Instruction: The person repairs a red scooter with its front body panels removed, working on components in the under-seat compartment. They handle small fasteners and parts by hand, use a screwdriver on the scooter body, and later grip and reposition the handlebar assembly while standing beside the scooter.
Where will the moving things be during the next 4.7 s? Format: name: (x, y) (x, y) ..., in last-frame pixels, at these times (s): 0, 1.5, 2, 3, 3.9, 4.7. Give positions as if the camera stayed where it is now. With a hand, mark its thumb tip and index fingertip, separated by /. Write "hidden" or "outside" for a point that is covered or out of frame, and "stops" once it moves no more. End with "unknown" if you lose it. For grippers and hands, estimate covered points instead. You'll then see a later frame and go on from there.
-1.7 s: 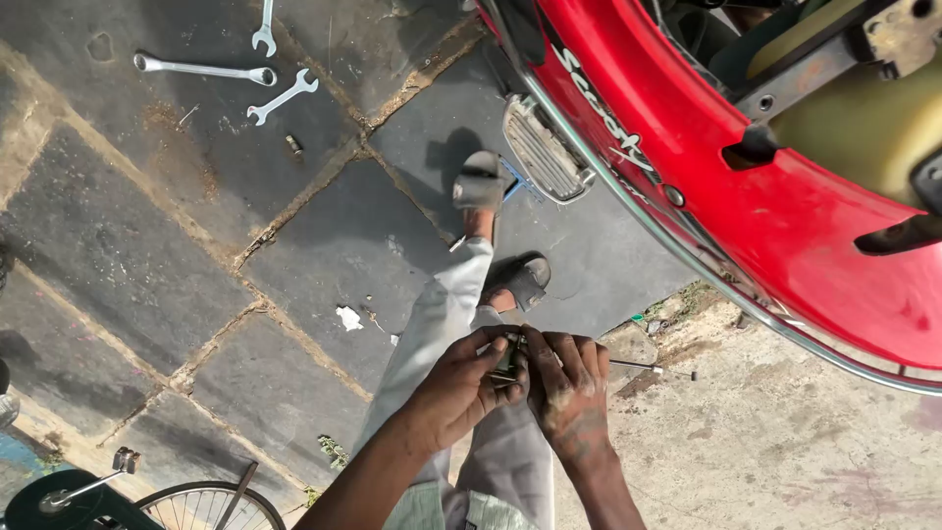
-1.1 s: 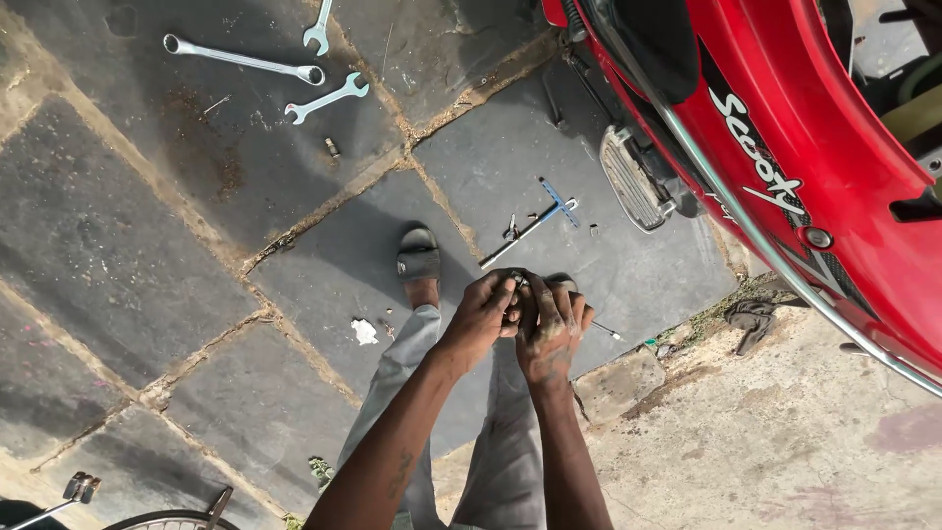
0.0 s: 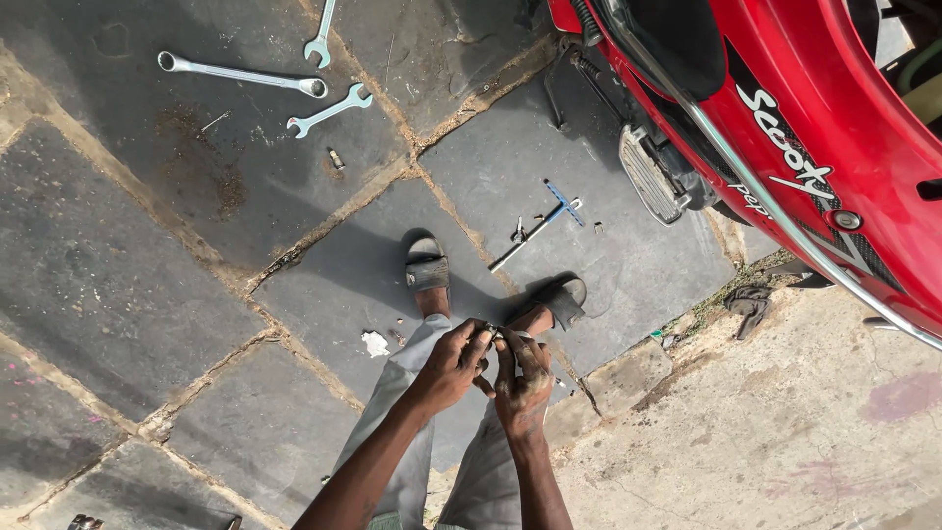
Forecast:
small metal lock bracket: (490, 339) (558, 320) (914, 368) outside outside (933, 245)
short black cable with metal ends: (556, 381) (401, 192) stops
red scooter side panel: (832, 162) (832, 162) (832, 162) (820, 205) (760, 235) (775, 239)
left hand: (489, 333)/(495, 343) (541, 332)/(556, 282) (903, 406)/(918, 351) outside (865, 218)/(898, 204) (876, 215)/(895, 209)
right hand: (502, 346)/(503, 335) (573, 333)/(577, 303) (901, 370)/(919, 360) outside outside (937, 229)/(908, 244)

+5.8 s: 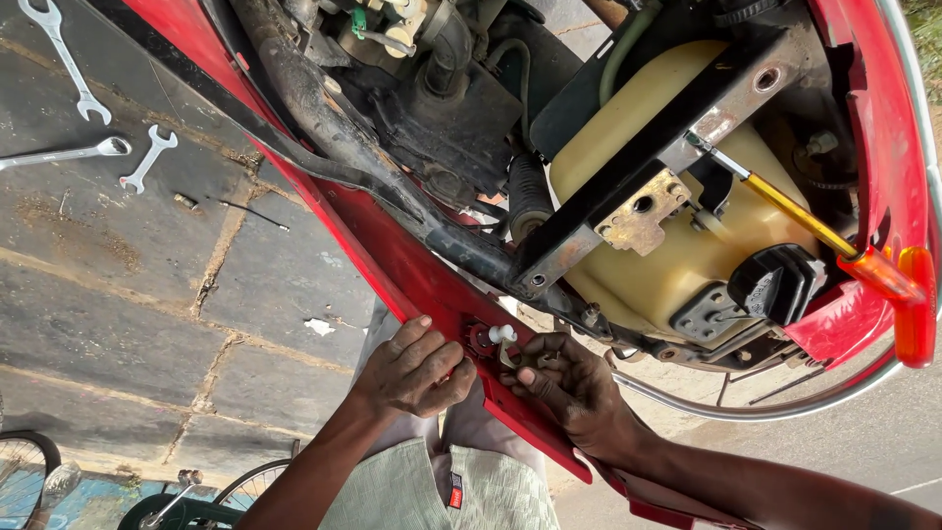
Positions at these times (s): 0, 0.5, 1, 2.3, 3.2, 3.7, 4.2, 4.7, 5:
small metal lock bracket: (521, 358) (527, 345) (523, 338) (525, 343) (495, 339) (499, 333) (529, 326) hidden hidden
red scooter side panel: (456, 324) (453, 323) (457, 323) (455, 317) (450, 312) (457, 304) (477, 309) (478, 260) (502, 246)
left hand: (470, 366)/(466, 366) (471, 367)/(465, 369) (472, 370)/(469, 369) (473, 368)/(468, 370) (474, 368)/(469, 373) (493, 353)/(489, 355) (500, 342)/(499, 337) (510, 319)/(506, 327) (513, 333)/(508, 334)
right hand: (527, 375)/(521, 355) (527, 365)/(523, 342) (517, 360)/(518, 324) (519, 365)/(517, 325) (493, 361)/(489, 330) (497, 356)/(490, 325) (520, 347)/(526, 300) (848, 354)/(709, 265) outside/(665, 433)

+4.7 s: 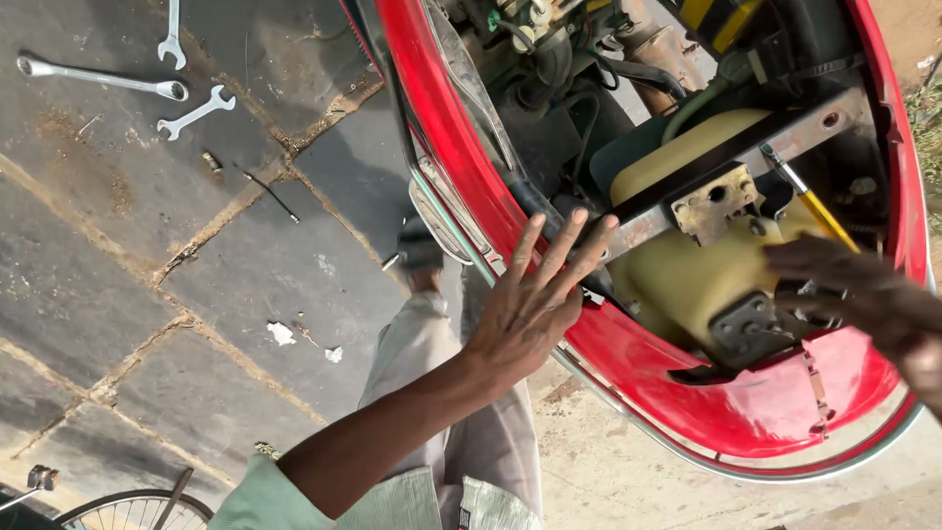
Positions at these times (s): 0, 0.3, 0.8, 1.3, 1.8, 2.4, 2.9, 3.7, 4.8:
U-shaped metal retaining clip: hidden hidden (466, 201) (466, 201) (466, 201) (437, 251) (404, 307) outside (621, 335)
red scooter side panel: (523, 250) (549, 243) (549, 243) (549, 243) (549, 243) (549, 243) (549, 243) (549, 243) (502, 290)
left hand: (561, 289)/(554, 295) (564, 299)/(559, 298) (344, 439)/(338, 425) (379, 396)/(373, 386) (405, 274)/(406, 273) (479, 197)/(481, 186) (404, 318)/(401, 307) outside (539, 317)/(540, 309)
right hand: (916, 326)/(766, 266) (738, 498)/(725, 394) (420, 511)/(428, 478) (395, 388)/(402, 375) (465, 259)/(460, 257) (484, 205)/(485, 196) (421, 311)/(420, 302) (498, 525)/(502, 505) (614, 349)/(612, 335)

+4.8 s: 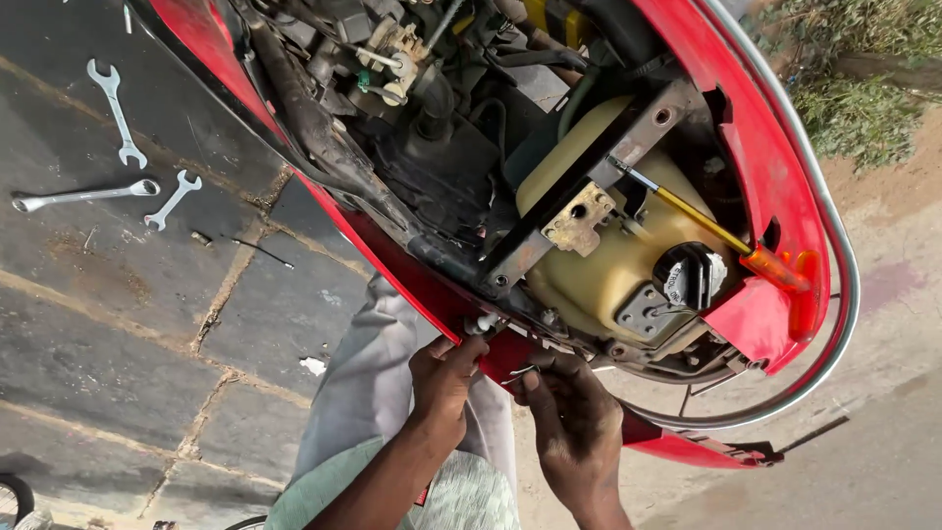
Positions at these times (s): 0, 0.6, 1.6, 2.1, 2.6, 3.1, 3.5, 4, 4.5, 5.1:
U-shaped metal retaining clip: (521, 371) hidden hidden hidden (507, 356) (428, 300) (438, 319) (589, 312) (623, 306) (614, 289)
red scooter side panel: (456, 317) (455, 328) (451, 328) (445, 326) (441, 327) (439, 321) (443, 319) (474, 292) (486, 255) (466, 205)
left hand: (481, 345)/(482, 336) (475, 362)/(475, 346) (472, 354)/(474, 338) (462, 332)/(466, 335) (460, 337)/(457, 354) (461, 341)/(456, 358) (467, 335)/(467, 352) (492, 301)/(482, 298) (494, 274)/(483, 275) (505, 265)/(482, 272)
right hand: (526, 378)/(526, 363) (491, 326)/(446, 303) (485, 347)/(484, 321) (477, 352)/(479, 333) (537, 357)/(486, 343) (449, 296)/(420, 296) (465, 314)/(438, 302) (604, 306)/(598, 293) (638, 301)/(634, 290) (629, 292)/(618, 282)

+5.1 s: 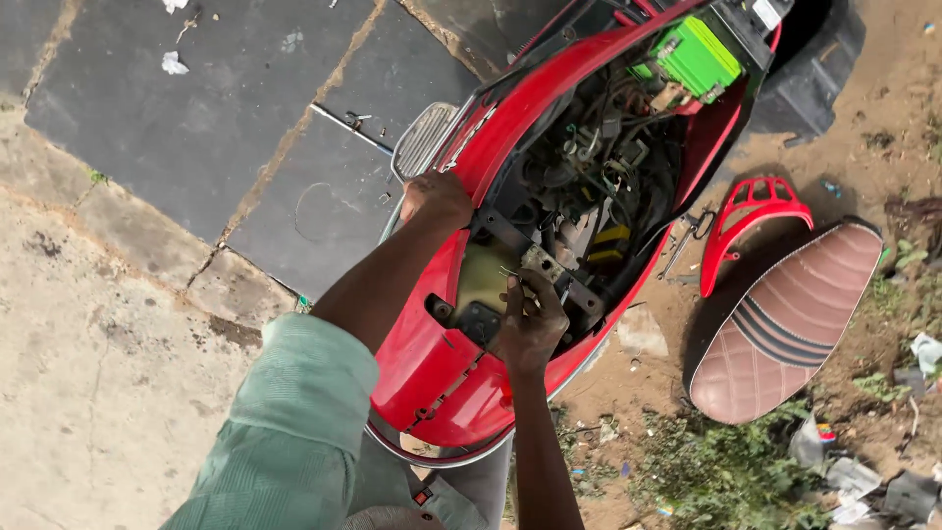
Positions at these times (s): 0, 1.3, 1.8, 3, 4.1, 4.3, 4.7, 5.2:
small metal lock bracket: hidden hidden hidden (438, 201) (446, 199) (440, 200) (441, 201) (456, 210)
red scooter side panel: (464, 184) (438, 143) (446, 136) (439, 153) (443, 160) (437, 159) (438, 160) (444, 169)
left hand: (454, 211)/(436, 194) (420, 197)/(415, 181) (414, 190)/(411, 176) (423, 188)/(420, 181) (428, 189)/(429, 182) (427, 190)/(428, 185) (422, 200)/(416, 191) (450, 198)/(431, 180)
right hand: (515, 279)/(516, 273) (450, 169)/(444, 166) (442, 175)/(443, 170) (425, 224)/(438, 178) (436, 218)/(449, 192) (428, 217)/(444, 193) (421, 209)/(438, 186) (467, 252)/(483, 195)

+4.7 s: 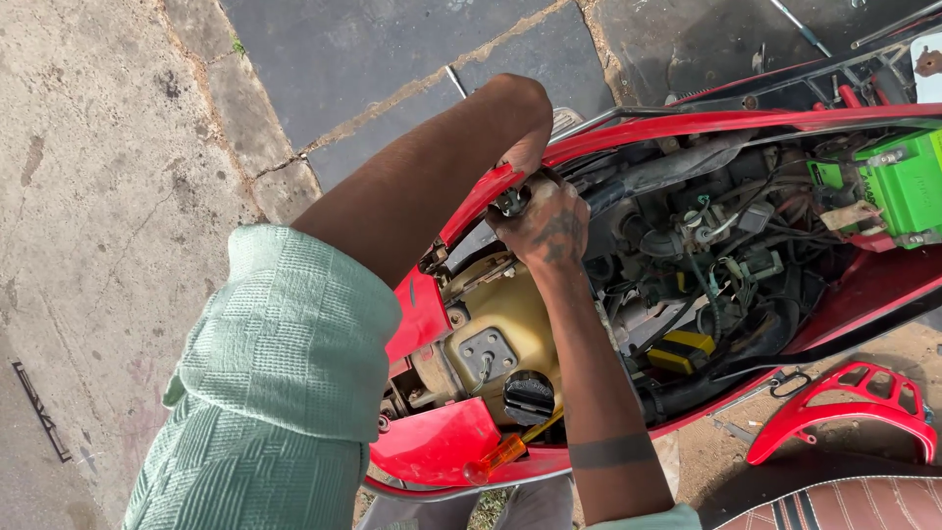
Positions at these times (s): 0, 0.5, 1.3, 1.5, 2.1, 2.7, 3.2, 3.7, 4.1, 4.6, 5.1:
small metal lock bracket: (509, 203) (520, 222) hidden hidden hidden hidden hidden hidden hidden hidden hidden
red scooter side panel: (530, 162) (531, 175) (541, 216) stops
left hand: (489, 191)/(488, 180) (520, 205)/(511, 178) unknown
right hand: (482, 198)/(513, 182) (504, 268)/(557, 212) (421, 380)/(433, 347) (384, 374)/(407, 337) (289, 370)/(319, 335) (327, 270)/(355, 269) (403, 89)/(413, 93) (442, 25)/(446, 28) (458, 45)/(458, 50) (445, 32)/(447, 40) outside

